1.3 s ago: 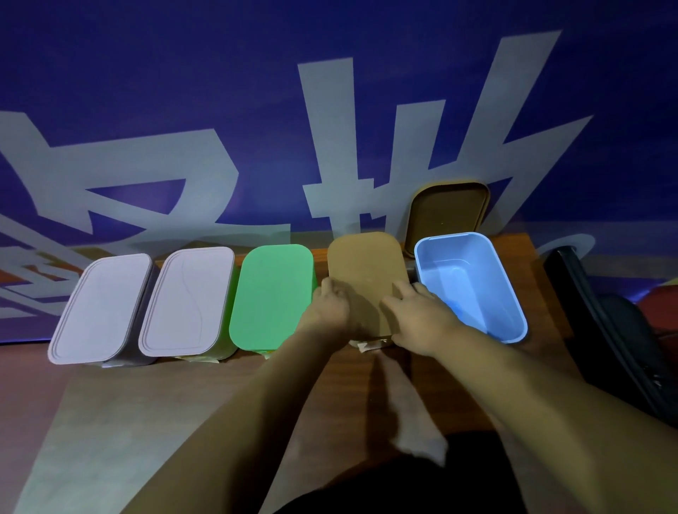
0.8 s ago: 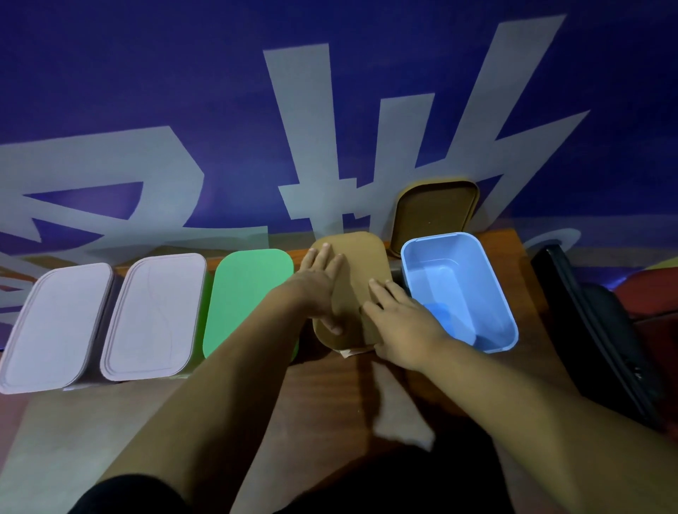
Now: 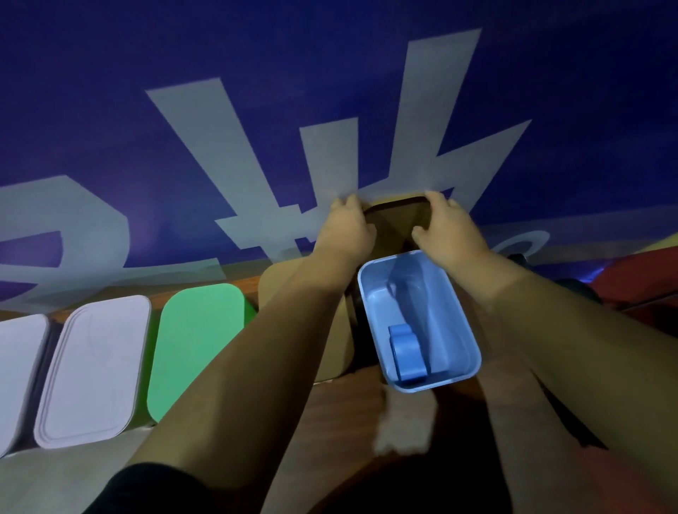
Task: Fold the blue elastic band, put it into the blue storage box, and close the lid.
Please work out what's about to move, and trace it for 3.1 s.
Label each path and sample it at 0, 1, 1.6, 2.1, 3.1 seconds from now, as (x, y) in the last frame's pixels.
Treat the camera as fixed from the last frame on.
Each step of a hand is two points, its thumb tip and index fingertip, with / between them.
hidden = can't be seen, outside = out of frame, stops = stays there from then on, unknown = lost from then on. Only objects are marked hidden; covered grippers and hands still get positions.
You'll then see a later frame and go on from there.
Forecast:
brown plastic lid: (396, 230) (411, 307) (408, 317) (423, 321) (418, 310)
left hand: (367, 224)/(362, 208) (418, 370)/(413, 353) (419, 382)/(378, 342) (425, 392)/(392, 351) (406, 377)/(388, 335)
right hand: (419, 225)/(425, 194) (442, 367)/(439, 334) (447, 370)/(452, 333) (465, 380)/(472, 348) (458, 368)/(463, 339)

